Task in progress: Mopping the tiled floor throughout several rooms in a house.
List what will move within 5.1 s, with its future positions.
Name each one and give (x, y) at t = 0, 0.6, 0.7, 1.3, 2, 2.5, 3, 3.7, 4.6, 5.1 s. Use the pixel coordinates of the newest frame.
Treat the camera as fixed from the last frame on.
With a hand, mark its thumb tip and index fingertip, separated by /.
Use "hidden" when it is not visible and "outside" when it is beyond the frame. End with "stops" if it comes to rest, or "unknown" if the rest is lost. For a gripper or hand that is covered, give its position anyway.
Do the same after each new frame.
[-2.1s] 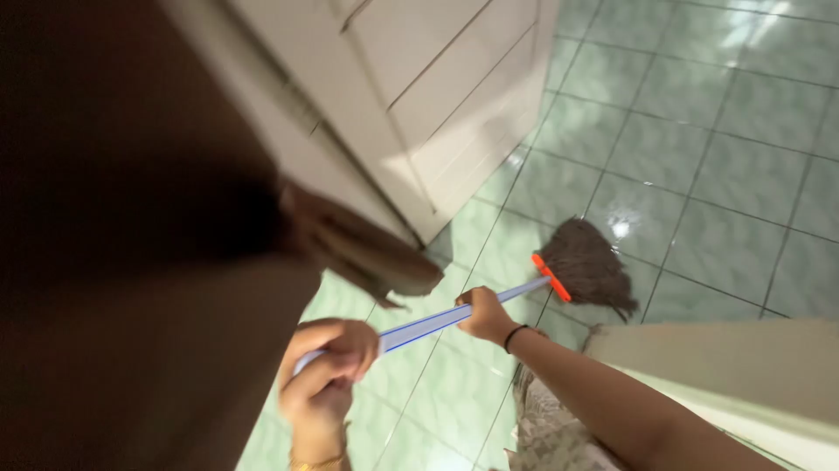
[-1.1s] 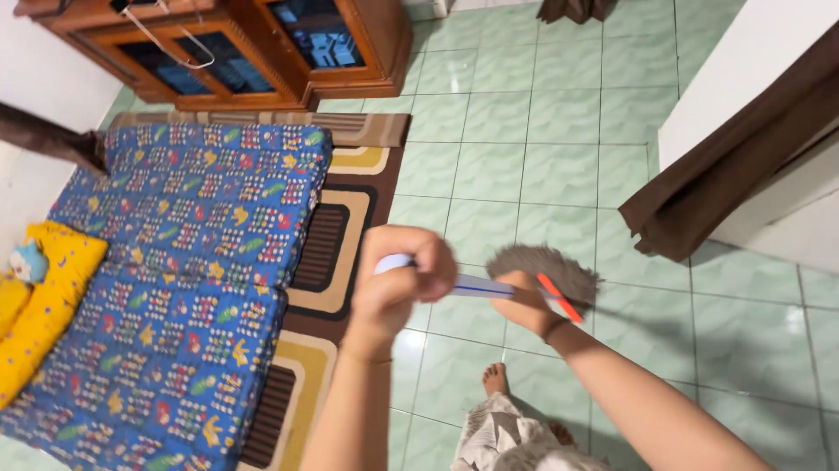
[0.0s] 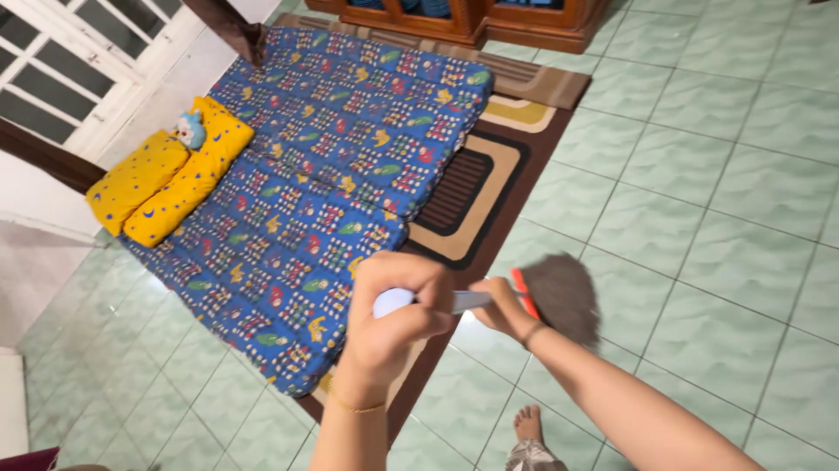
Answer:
string mop with blue-white handle and orange clamp: (472, 300) (599, 344) (716, 401) (711, 467) (328, 404) outside outside outside outside outside
left hand: (440, 321)/(412, 322) (530, 322)/(514, 320) (704, 400)/(680, 384) outside (103, 457)/(107, 458) outside outside outside outside outside
right hand: (470, 302)/(480, 306) (572, 338)/(583, 345) (673, 387)/(680, 397) (693, 443)/(701, 445) (360, 374)/(362, 379) outside outside (299, 464)/(297, 464) outside outside

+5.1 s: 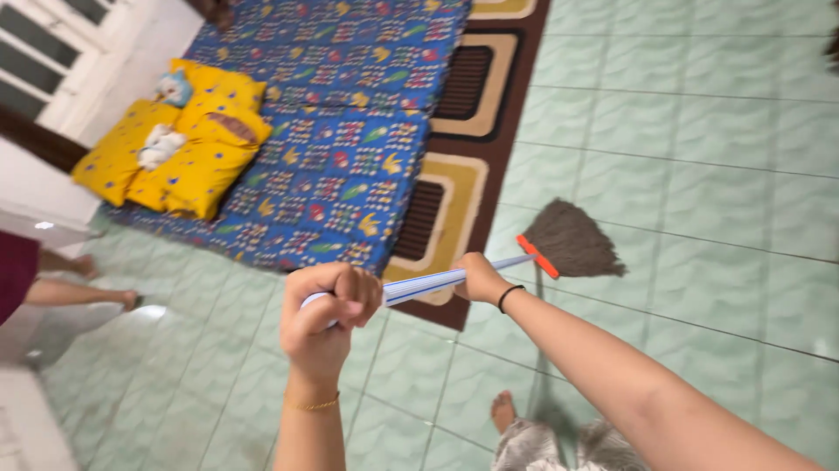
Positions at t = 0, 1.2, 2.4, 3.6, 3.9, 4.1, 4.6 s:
string mop with blue-white handle and orange clamp: (448, 279) (812, 404) (466, 452) outside outside outside (15, 410)
left hand: (346, 308)/(334, 317) outside/(803, 374) outside outside outside outside outside
right hand: (455, 280)/(459, 281) (749, 385)/(760, 395) (478, 405)/(475, 406) outside outside (208, 453)/(217, 450) (105, 391)/(114, 386)

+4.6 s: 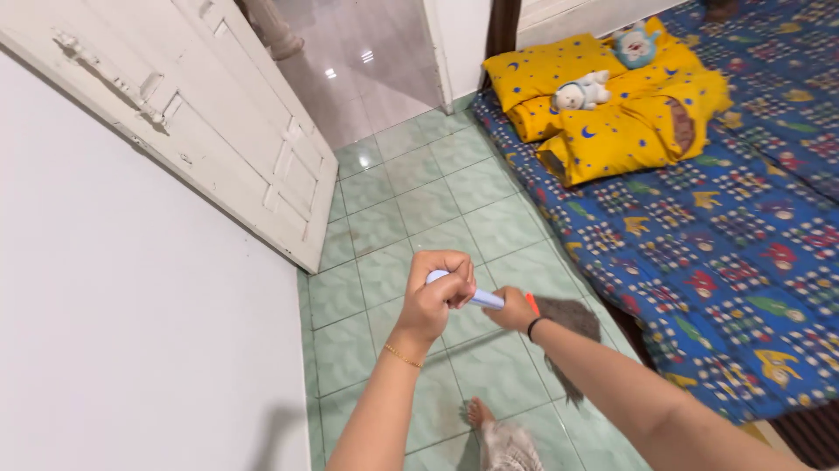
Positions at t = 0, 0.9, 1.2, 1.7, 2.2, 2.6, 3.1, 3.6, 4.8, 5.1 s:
string mop with blue-white handle and orange clamp: (490, 300) (409, 114) (387, 81) (358, 56) (298, 59) (293, 44) (362, 53) (275, 78) (368, 64) (290, 88)
left hand: (461, 286)/(445, 296) (369, 54)/(359, 63) (350, 26)/(343, 32) (317, 5)/(315, 10) (265, 9)/(263, 12) outside (313, 19)/(315, 25) (221, 31)/(220, 37) (318, 12)/(316, 14) (236, 38)/(235, 41)
right hand: (482, 307)/(488, 308) (419, 154)/(426, 156) (400, 121)/(406, 118) (378, 92)/(383, 93) (314, 102)/(316, 100) (311, 87)/(313, 88) (387, 87)/(388, 89) (299, 119)/(298, 120) (391, 107)/(393, 108) (315, 130)/(317, 131)

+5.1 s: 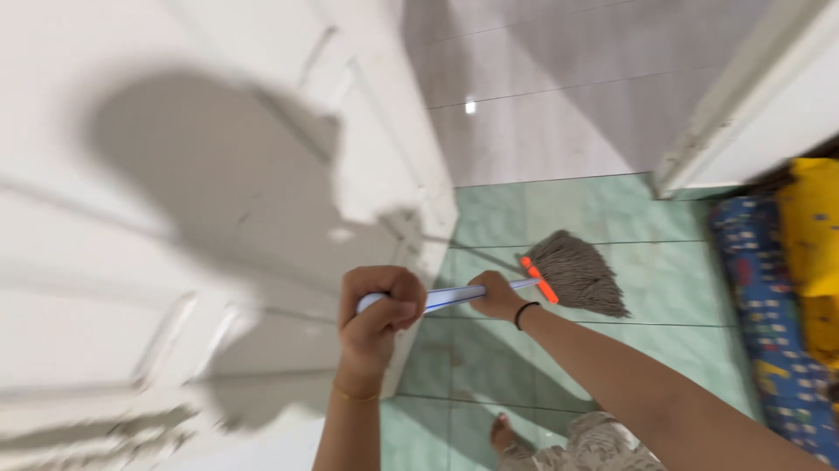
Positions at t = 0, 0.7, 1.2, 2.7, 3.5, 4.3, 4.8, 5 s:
string mop with blue-white handle and orange clamp: (467, 293) (552, 347) (786, 394) outside outside outside outside outside
left hand: (398, 309)/(393, 310) (488, 382)/(472, 367) outside/(808, 413) outside outside outside outside outside
right hand: (472, 297)/(474, 299) (521, 340)/(530, 347) (707, 373)/(705, 372) outside outside outside outside outside

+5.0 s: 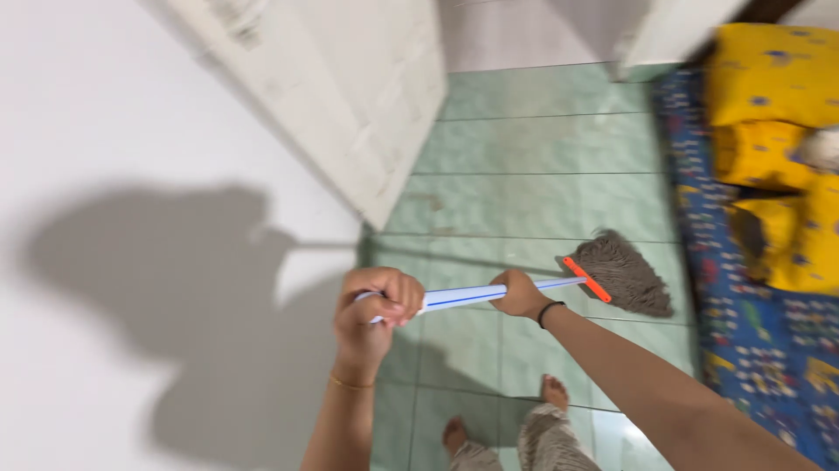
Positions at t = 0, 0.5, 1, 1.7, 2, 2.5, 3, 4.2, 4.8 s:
string mop with blue-white handle and orange clamp: (488, 293) (222, 436) (452, 379) (554, 436) outside outside outside outside outside
left hand: (391, 312)/(385, 316) outside (292, 423)/(287, 420) outside outside outside outside outside outside
right hand: (493, 296)/(498, 299) (270, 419)/(276, 416) (452, 359)/(453, 356) (545, 398)/(551, 400) (362, 457)/(365, 453) outside outside outside outside

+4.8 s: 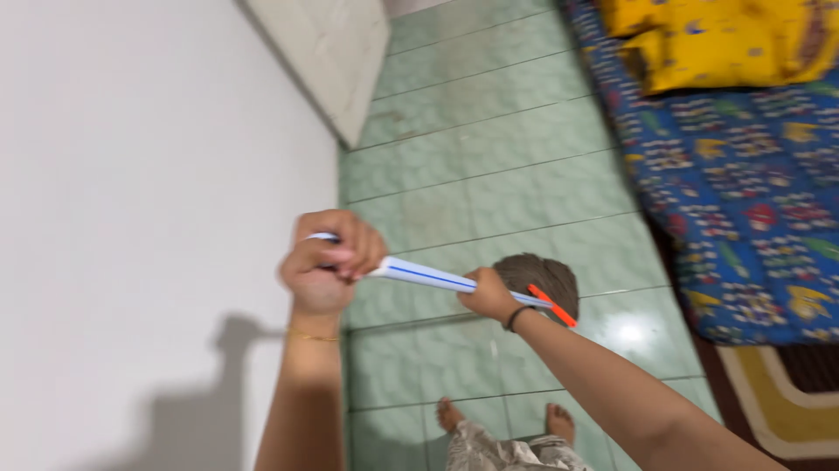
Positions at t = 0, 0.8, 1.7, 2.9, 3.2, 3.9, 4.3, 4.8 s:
string mop with blue-white handle and orange clamp: (458, 283) (393, 400) (412, 449) outside outside outside outside outside
left hand: (335, 253)/(335, 260) outside outside outside outside outside outside outside
right hand: (463, 292)/(461, 289) (417, 375)/(418, 374) (427, 413)/(423, 411) outside outside outside outside (415, 459)/(419, 457)

